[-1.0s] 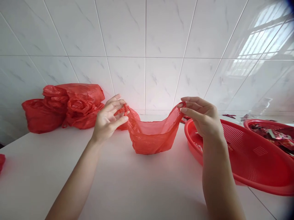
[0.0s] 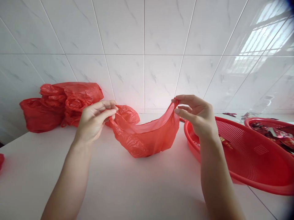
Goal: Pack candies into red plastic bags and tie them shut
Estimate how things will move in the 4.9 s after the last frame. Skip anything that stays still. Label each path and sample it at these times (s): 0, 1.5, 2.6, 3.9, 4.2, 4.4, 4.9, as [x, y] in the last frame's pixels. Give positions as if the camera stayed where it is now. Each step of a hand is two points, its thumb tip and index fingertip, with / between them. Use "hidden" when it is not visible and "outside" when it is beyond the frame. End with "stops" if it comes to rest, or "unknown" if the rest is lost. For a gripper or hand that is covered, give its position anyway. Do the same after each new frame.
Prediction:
red plastic bag with candies: [146, 136] [148, 130] [147, 129] [148, 128] [150, 131] [149, 130] [152, 135]
left hand: [116, 112]/[117, 104] [128, 108]/[127, 94] [132, 107]/[131, 109] [134, 107]/[134, 112] [136, 110]/[132, 116] [135, 109]/[133, 114] [147, 116]/[148, 119]
right hand: [178, 108]/[177, 98] [170, 102]/[167, 109] [170, 104]/[167, 110] [175, 103]/[175, 115] [168, 105]/[163, 112] [163, 111]/[160, 113] [155, 111]/[157, 121]

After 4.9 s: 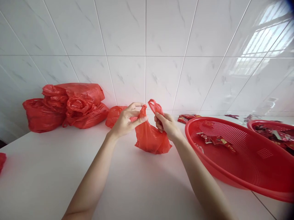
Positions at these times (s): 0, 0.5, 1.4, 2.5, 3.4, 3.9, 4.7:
red plastic bag with candies: [152, 137] [151, 142] [148, 142] [148, 137] [152, 142] [152, 141] [150, 133]
left hand: [147, 117]/[148, 121] [151, 118]/[149, 115] [150, 120]/[149, 128] [139, 119]/[139, 116] [155, 116]/[156, 122] [149, 119]/[149, 113] [143, 124]/[137, 129]
right hand: [155, 112]/[158, 122] [153, 133]/[154, 132] [154, 126]/[150, 121] [167, 137]/[168, 140] [151, 128]/[151, 117] [151, 121]/[157, 130] [157, 122]/[161, 128]

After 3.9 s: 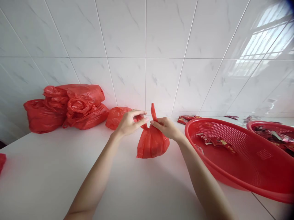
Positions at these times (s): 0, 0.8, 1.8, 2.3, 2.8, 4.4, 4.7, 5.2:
red plastic bag with candies: [153, 142] [150, 134] [151, 146] [156, 145] [148, 141] hidden hidden hidden
left hand: [149, 120]/[149, 114] [143, 125]/[137, 130] [152, 122]/[143, 130] [148, 115]/[145, 106] [152, 118]/[144, 127] unknown
right hand: [152, 122]/[157, 131] [157, 123]/[161, 129] [146, 137]/[150, 133] [148, 130]/[155, 134] [147, 136]/[153, 137] [201, 107]/[196, 107] [209, 106]/[204, 107] [234, 105]/[228, 103]

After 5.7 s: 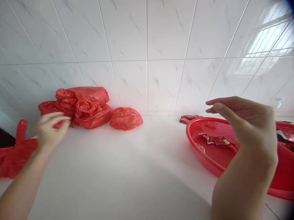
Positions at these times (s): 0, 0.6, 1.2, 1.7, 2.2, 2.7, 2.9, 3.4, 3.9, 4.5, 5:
thin red plastic bag: hidden hidden [146, 142] [147, 129] [153, 118] [156, 116] [158, 115] [147, 128] [152, 118] [145, 130] [153, 141]
empty red plastic bag: [126, 119] [128, 116] [142, 119] [132, 116] [122, 119] stops
right hand: [214, 105]/[211, 104] [196, 111]/[193, 108] [143, 140]/[147, 138] [157, 117]/[154, 118] [166, 109]/[165, 111] [177, 105]/[177, 107] [182, 106]/[181, 107] [152, 123]/[150, 127] [157, 125]/[161, 132] [171, 139]/[161, 138] [171, 146]/[157, 134]

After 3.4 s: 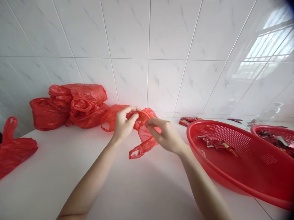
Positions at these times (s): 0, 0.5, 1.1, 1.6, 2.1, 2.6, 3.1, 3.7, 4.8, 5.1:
thin red plastic bag: [147, 131] [152, 120] [144, 131] [153, 144] [152, 142] [152, 140] [150, 145] [150, 146] [150, 147] [151, 150]
left hand: [138, 114]/[141, 111] [136, 122]/[143, 123] [123, 135]/[128, 121] [140, 137]/[149, 136] [140, 141]/[150, 138] [143, 138]/[142, 138] [140, 152]/[144, 139] [130, 151]/[137, 139] [132, 154]/[138, 149] [143, 152]/[146, 146]
right hand: [152, 126]/[150, 130] [157, 127]/[160, 135] [171, 143]/[160, 141] [171, 150]/[156, 136] [159, 145]/[155, 149] [157, 146]/[159, 145] [160, 142]/[154, 142] [168, 153]/[161, 148] [165, 152]/[161, 145] [160, 149]/[149, 137]

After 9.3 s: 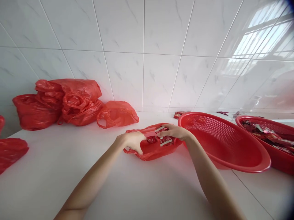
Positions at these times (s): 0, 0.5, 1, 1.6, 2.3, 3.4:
handful of red candy packets: [161, 136] [154, 141] [153, 140] [150, 142] stops
red candy packet with black lettering: hidden hidden [160, 133] [155, 129] [151, 126] [157, 124]
left hand: [139, 155]/[140, 147] [142, 149]/[140, 142] [149, 145]/[147, 138] [155, 125]/[154, 129] [161, 128]/[161, 119] [155, 121]/[153, 125]
right hand: [158, 135]/[156, 132] [152, 131]/[159, 135] [154, 125]/[155, 131] [155, 133]/[152, 122] [153, 118]/[152, 120] [163, 131]/[162, 132]

